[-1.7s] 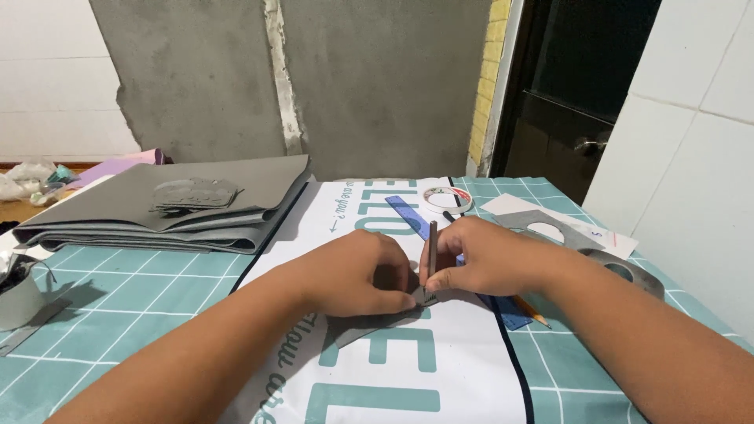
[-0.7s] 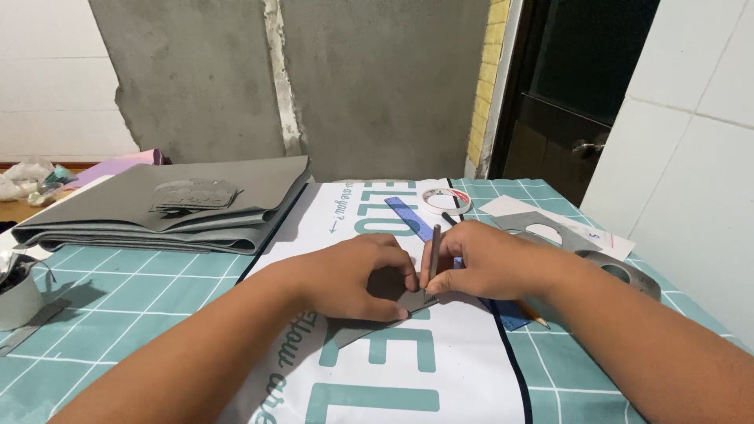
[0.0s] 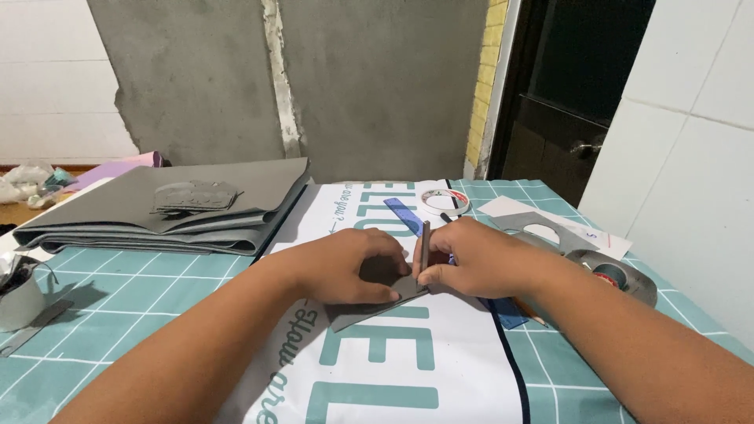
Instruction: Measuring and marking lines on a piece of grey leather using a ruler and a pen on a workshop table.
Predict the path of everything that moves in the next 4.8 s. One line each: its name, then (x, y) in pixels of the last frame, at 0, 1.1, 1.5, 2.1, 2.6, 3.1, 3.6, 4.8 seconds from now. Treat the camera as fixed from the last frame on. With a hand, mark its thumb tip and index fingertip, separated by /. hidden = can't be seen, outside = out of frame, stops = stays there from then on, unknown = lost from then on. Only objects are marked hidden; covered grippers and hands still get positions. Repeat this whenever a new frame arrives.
metal pronged stitching chisel: (424, 254) (427, 238) (417, 242) stops
small black hammer: (447, 219) (447, 219) (447, 219) (470, 247) (488, 206) (501, 257) (507, 209) hidden
rectangular grey leather piece: (365, 302) (362, 276) stops
left hand: (402, 295)/(407, 271) (431, 245)/(424, 244) (419, 245)/(416, 246) (423, 252)/(419, 253) (421, 253)/(416, 252) (425, 247)/(406, 254) stops
right hand: (415, 271)/(415, 269) (433, 266)/(427, 264) (483, 250)/(494, 257) (452, 237)/(475, 237) (488, 197)/(489, 200) (541, 252)/(541, 269) (528, 219)/(511, 230) (600, 90)/(555, 128)

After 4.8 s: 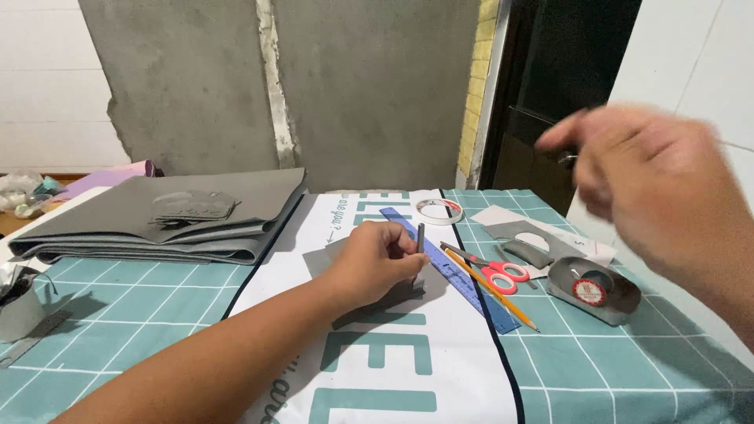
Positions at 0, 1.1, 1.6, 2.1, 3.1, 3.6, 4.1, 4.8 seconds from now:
small black hammer: hidden (474, 207) (489, 164) (531, 67) (494, 173) (602, 103) (484, 164) (621, 78)
right hand: (587, 111)/(547, 146) (533, 224)/(514, 265) (536, 203)/(511, 243) (584, 124)/(548, 163) (541, 218)/(512, 248) (591, 113)/(557, 153) (547, 188)/(527, 240) (611, 99)/(569, 149)

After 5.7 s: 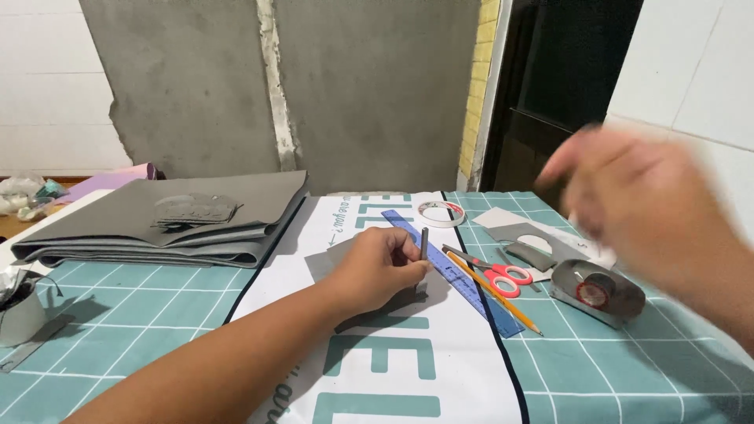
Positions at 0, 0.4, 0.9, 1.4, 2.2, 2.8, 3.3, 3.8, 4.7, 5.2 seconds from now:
small black hammer: (508, 196) (477, 228) (552, 110) (531, 203) (489, 152) (428, 216) (418, 230) (444, 202) (418, 219) (445, 183)
grey leather scrap with cutout: (533, 236) (533, 236) (533, 236) (534, 237) (465, 220) (443, 279) (436, 267) (446, 264) (428, 265) (427, 268)
left hand: (429, 267)/(410, 270) (429, 267)/(409, 271) (428, 267)/(411, 271) (425, 274)/(420, 276) (425, 264)/(424, 278) (425, 262)/(422, 273) (421, 265)/(421, 272) (423, 266)/(421, 273) (424, 279)/(414, 284) (420, 279)/(411, 285)
right hand: (592, 129)/(547, 194) (513, 252)/(526, 289) (570, 148)/(571, 183) (548, 239)/(556, 235) (472, 215)/(492, 204) (436, 271)/(457, 262) (450, 281)/(458, 278) (460, 260)/(476, 251) (447, 271)/(449, 265) (480, 209)/(470, 241)

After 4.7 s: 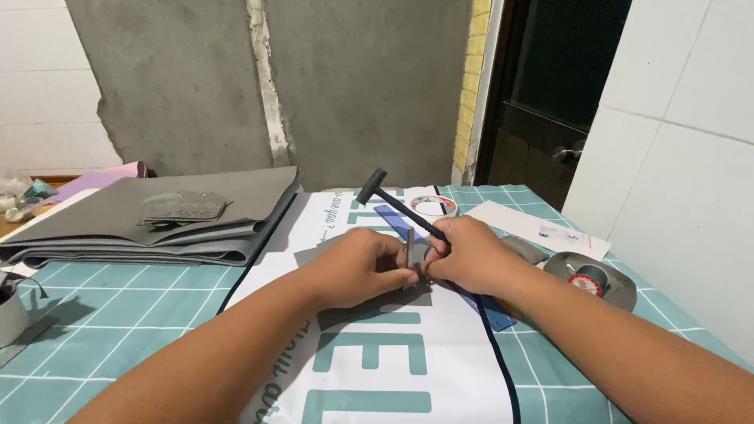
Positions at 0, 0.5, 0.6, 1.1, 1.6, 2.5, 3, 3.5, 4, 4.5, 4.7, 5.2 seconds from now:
small black hammer: (409, 213) (435, 176) (446, 180) (457, 207) (537, 68) (514, 90) (502, 118) (471, 185) (460, 263) (511, 105) (522, 71) (469, 187)
left hand: (415, 273)/(405, 279) (411, 274)/(402, 280) (414, 277)/(393, 285) (414, 277)/(392, 287) (414, 277)/(393, 286) (414, 276)/(392, 286) (414, 279)/(393, 288) (415, 278)/(392, 286) (412, 276)/(401, 287) (415, 278)/(390, 285) stops
right hand: (438, 265)/(441, 259) (471, 202)/(461, 234) (483, 196)/(480, 234) (502, 223)/(495, 262) (563, 140)/(551, 208) (548, 158)/(517, 217) (546, 160)/(529, 209) (526, 198)/(510, 242) (491, 261)/(507, 301) (552, 178)/(516, 216) (568, 138)/(542, 172) (546, 207)/(516, 247)

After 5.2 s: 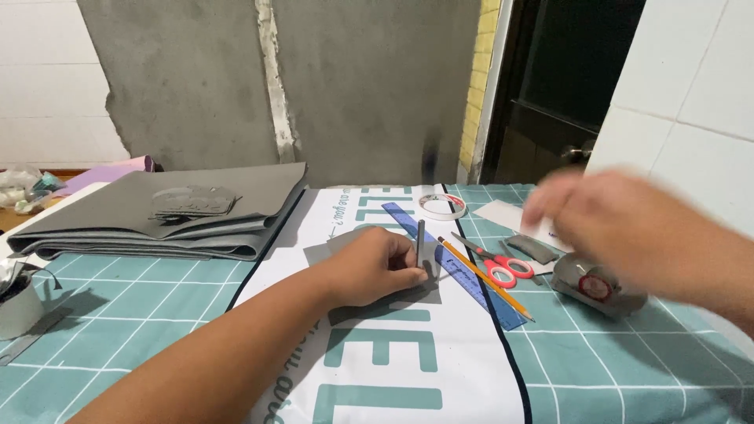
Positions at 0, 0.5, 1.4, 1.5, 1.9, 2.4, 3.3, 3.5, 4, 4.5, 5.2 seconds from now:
metal pronged stitching chisel: (421, 251) (420, 248) (421, 250) (420, 248) (421, 250) (420, 249) (419, 248) (417, 250) (420, 252) (420, 255) (406, 269)
small black hammer: (483, 183) (474, 264) (480, 220) (512, 116) (525, 106) (610, 101) (491, 263) (491, 263) hidden hidden hidden
left hand: (426, 275)/(405, 283) (418, 274)/(402, 281) (424, 273)/(402, 280) (425, 274)/(401, 280) (427, 275)/(403, 283) (425, 274)/(405, 282) (419, 271)/(411, 276) (413, 279)/(411, 277) (409, 289)/(417, 274) (410, 290)/(421, 269) (408, 297)/(414, 283)
right hand: (563, 203)/(530, 244) (506, 266)/(529, 303) (520, 241)/(531, 281) (566, 144)/(545, 195) (557, 184)/(532, 216) (598, 114)/(572, 156) (429, 240)/(418, 218) (410, 237)/(407, 241) (406, 249)/(406, 262) (407, 251)/(407, 263) (393, 276)/(389, 276)

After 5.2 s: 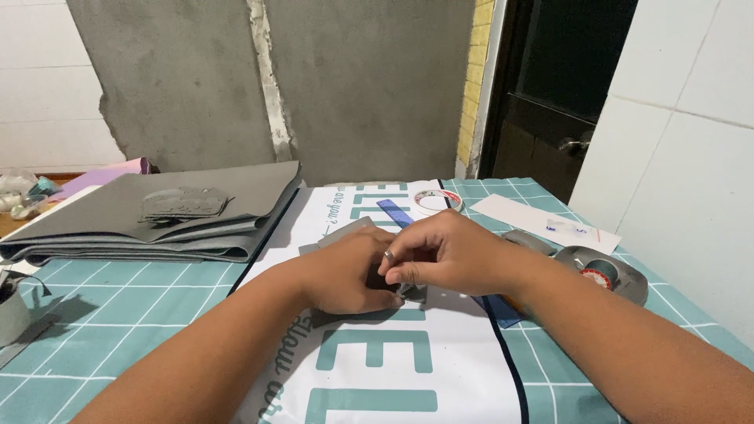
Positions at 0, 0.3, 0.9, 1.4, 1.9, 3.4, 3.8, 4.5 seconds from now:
metal pronged stitching chisel: (397, 271) (403, 258) (412, 252) stops
small black hammer: hidden hidden hidden hidden hidden (456, 183) (467, 207) (498, 87)
left hand: (400, 299)/(407, 284) (403, 285)/(408, 271) (394, 282)/(412, 269) (398, 275)/(412, 261) (421, 269)/(420, 228) (418, 266)/(399, 272) stops
right hand: (384, 278)/(380, 278) (391, 258)/(391, 261) (399, 244)/(406, 254) (401, 250)/(406, 259) (403, 257)/(407, 259) (509, 201)/(494, 217) (513, 226)/(508, 241) (557, 112)/(535, 138)

